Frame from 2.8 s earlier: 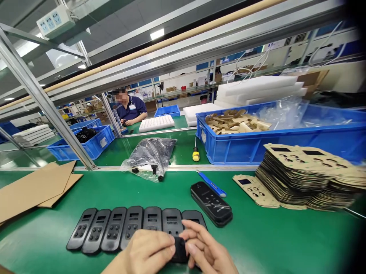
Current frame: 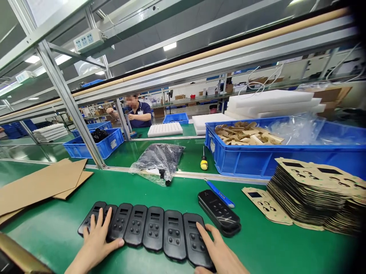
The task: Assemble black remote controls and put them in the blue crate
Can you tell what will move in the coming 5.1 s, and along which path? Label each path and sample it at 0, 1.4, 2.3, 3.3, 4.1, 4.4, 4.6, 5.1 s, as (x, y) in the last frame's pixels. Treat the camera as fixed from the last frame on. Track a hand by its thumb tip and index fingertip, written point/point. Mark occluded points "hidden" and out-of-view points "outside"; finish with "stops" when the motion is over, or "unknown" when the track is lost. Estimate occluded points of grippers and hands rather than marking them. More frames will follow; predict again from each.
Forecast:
black remote shell: (107, 219) hidden (100, 215) stops
black remote shell: (120, 222) hidden (115, 214) stops
black remote shell: (136, 225) (134, 209) stops
black remote shell: (154, 228) (147, 214) stops
black remote shell: hidden (190, 225) (181, 215) (181, 215) (185, 224) (191, 219) (190, 218) (190, 222)
black rubber button pad: (197, 242) (197, 242) (197, 242) (197, 242) (186, 232) (193, 229) (191, 230) (192, 232)
stack of glossy black remotes: (219, 212) outside (340, 264) hidden hidden hidden hidden hidden
black adhesive faceplate: (266, 205) (266, 205) (203, 240) (243, 217) (229, 219) (226, 235) (224, 236) (223, 239)
left hand: (118, 236)/(109, 210) (185, 226)/(195, 215) (195, 232)/(194, 235) (188, 218)/(188, 193) (187, 261)/(184, 197) (195, 249)/(181, 195) (196, 233)/(177, 196) (186, 217)/(184, 205)

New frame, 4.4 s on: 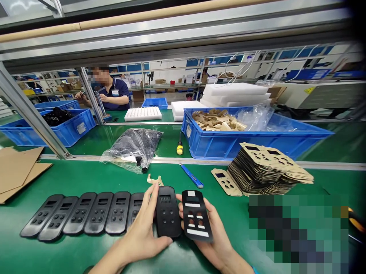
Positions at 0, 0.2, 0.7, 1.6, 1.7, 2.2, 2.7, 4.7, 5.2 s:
black remote shell: (168, 212) (166, 211) (166, 213) (175, 224) (174, 223) (175, 223) (176, 228) (319, 243) hidden
black adhesive faceplate: (197, 216) (196, 218) (194, 222) (176, 226) (176, 226) (176, 225) (176, 229) (319, 242) hidden
black adhesive faceplate: (226, 182) (226, 182) (226, 182) (226, 182) (226, 182) (226, 182) (226, 182) (226, 182) (210, 175)
left hand: (168, 236)/(157, 184) (171, 222)/(153, 185) (162, 206)/(160, 193) (167, 212)/(170, 200) (167, 212)/(169, 200) (173, 217)/(173, 200) (181, 231)/(175, 201) (184, 250)/(185, 223) (170, 223)/(170, 206)
right hand: (200, 196)/(180, 195) (201, 198)/(181, 195) (201, 200)/(182, 194) (181, 210)/(178, 197) (181, 212)/(178, 197) (179, 213)/(176, 196) (177, 214)/(176, 204) (253, 203)/(247, 185) (218, 180)/(214, 175)

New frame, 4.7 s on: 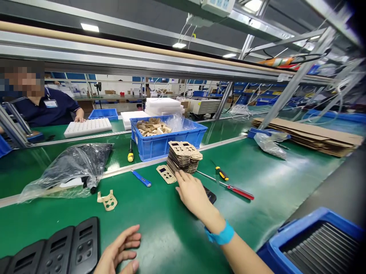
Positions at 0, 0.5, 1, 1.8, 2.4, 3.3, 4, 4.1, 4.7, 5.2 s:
black remote shell: (78, 245) (78, 245) (78, 245) (78, 245) (108, 233) (116, 231) (117, 230) (118, 230) (119, 230) (120, 233)
black rubber button pad: (81, 249) (81, 249) hidden hidden (108, 239) hidden hidden hidden hidden hidden
black adhesive faceplate: (166, 174) (154, 175) (126, 235) (156, 180) (147, 194) (127, 228) (125, 233) (124, 233) (124, 234) (124, 237)
left hand: (134, 255)/(137, 228) (118, 236)/(121, 218) (113, 230)/(110, 237) (101, 219)/(104, 212) (111, 248)/(105, 208) (113, 225)/(118, 215) (114, 226)/(120, 214) (114, 226)/(119, 214) (119, 231)/(120, 213) (125, 236)/(124, 212)
right hand: (179, 185)/(175, 174) (159, 176)/(156, 173) (125, 263)/(118, 221) (162, 174)/(156, 171) (151, 187)/(144, 183) (130, 213)/(129, 199) (128, 218)/(125, 205) (128, 217)/(125, 206) (128, 222)/(128, 204) (127, 222)/(126, 213)

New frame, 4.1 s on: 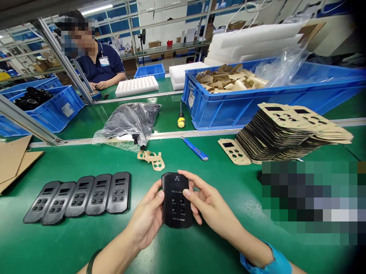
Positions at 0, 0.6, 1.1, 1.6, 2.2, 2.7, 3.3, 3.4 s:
black remote shell: (174, 200) (176, 200) (181, 207) (182, 206) (329, 178) hidden hidden hidden
black adhesive faceplate: (177, 200) (176, 200) (176, 203) (175, 198) (262, 163) hidden hidden hidden
black adhesive faceplate: (234, 151) (234, 151) (234, 151) (234, 151) (234, 151) (231, 143) (182, 204) (185, 208)
left hand: (166, 189)/(169, 178) (172, 197)/(171, 178) (180, 205)/(174, 178) (195, 221)/(173, 175) (180, 219)/(173, 182) (182, 223)/(182, 191) (172, 197)/(172, 195) (173, 201)/(167, 202)
right hand: (183, 188)/(177, 172) (181, 190)/(179, 171) (180, 190)/(177, 180) (180, 186)/(179, 176) (254, 175)/(263, 147) (215, 149)/(220, 140) (188, 189)/(171, 184) (180, 211)/(169, 190)

